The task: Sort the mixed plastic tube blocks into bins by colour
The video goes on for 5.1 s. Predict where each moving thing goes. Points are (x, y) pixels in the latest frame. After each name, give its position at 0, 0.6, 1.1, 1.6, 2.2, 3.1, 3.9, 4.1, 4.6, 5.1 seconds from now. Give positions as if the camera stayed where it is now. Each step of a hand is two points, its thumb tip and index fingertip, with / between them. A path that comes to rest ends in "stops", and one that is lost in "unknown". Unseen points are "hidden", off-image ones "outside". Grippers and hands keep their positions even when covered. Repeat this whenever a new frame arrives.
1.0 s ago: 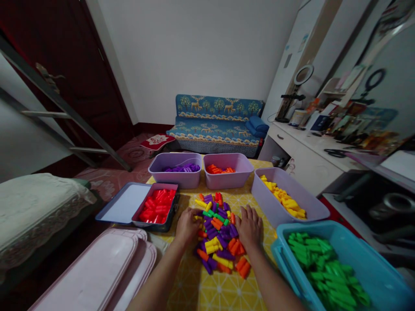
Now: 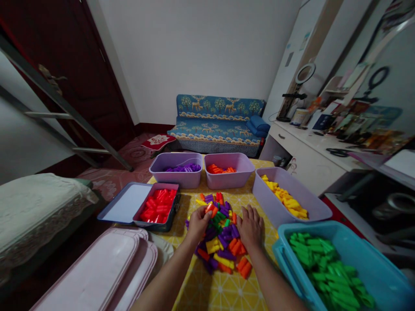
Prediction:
orange tube block: (211, 210) (211, 174) hidden hidden hidden hidden hidden hidden hidden hidden
green tube block: hidden hidden hidden hidden hidden hidden (235, 213) (273, 210) hidden hidden
left hand: (213, 211)/(213, 210) (212, 177)/(210, 174) (207, 194)/(207, 188) (200, 228)/(198, 218) (224, 266)/(212, 228) (200, 218)/(197, 209) (209, 217)/(208, 208) stops
right hand: (240, 216)/(243, 207) (241, 216)/(243, 207) (240, 216)/(243, 207) (240, 216)/(243, 207) (240, 216)/(243, 208) (228, 214)/(224, 212) (230, 208)/(229, 209) (274, 211)/(269, 209) (286, 221)/(274, 209) (239, 232)/(234, 226)

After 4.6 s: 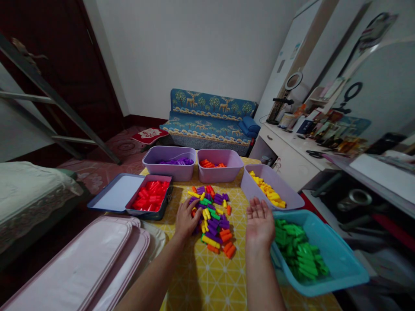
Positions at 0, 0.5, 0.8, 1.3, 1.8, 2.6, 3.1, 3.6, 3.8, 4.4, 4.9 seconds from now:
purple tube block: hidden hidden (226, 224) (219, 210) (179, 155) hidden hidden hidden hidden hidden hidden
green tube block: hidden hidden hidden hidden hidden hidden hidden (216, 216) (215, 216) (218, 211) (250, 211)
right hand: (267, 208)/(258, 200) (226, 220)/(222, 215) (225, 227)/(224, 221) (215, 214)/(217, 210) (195, 177)/(197, 169) (212, 207)/(209, 202) (207, 204)/(208, 201) (219, 210)/(218, 212) (221, 217)/(218, 213) (216, 213)/(214, 211) (253, 206)/(249, 206)

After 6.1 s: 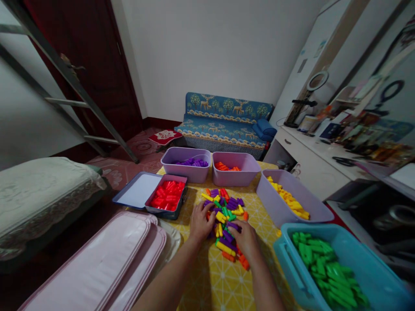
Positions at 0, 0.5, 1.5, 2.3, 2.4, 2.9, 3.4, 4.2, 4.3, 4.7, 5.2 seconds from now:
purple tube block: (233, 226) (214, 190) hidden hidden hidden hidden hidden hidden hidden hidden hidden
red tube block: (224, 194) (224, 194) (224, 194) (224, 206) (225, 207) (232, 211) (230, 209) (243, 211) (243, 211) (220, 213) hidden
right hand: (231, 227)/(230, 223) (217, 195)/(217, 190) (223, 198)/(221, 193) (222, 197)/(220, 204) (220, 206)/(218, 206) (231, 213)/(233, 205) (229, 208)/(230, 205) (246, 209)/(246, 210) (245, 209)/(245, 210) (221, 213)/(223, 210) (206, 196)/(206, 190)

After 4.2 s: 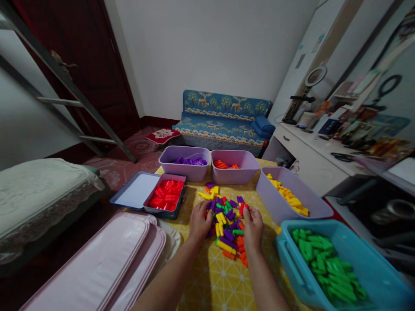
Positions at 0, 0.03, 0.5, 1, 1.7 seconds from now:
red tube block: (243, 209) (243, 209) (219, 212) hidden hidden
right hand: (246, 207)/(245, 208) (245, 207)/(244, 207) (221, 211)/(223, 209) (205, 195)/(205, 188) (240, 212)/(236, 208)

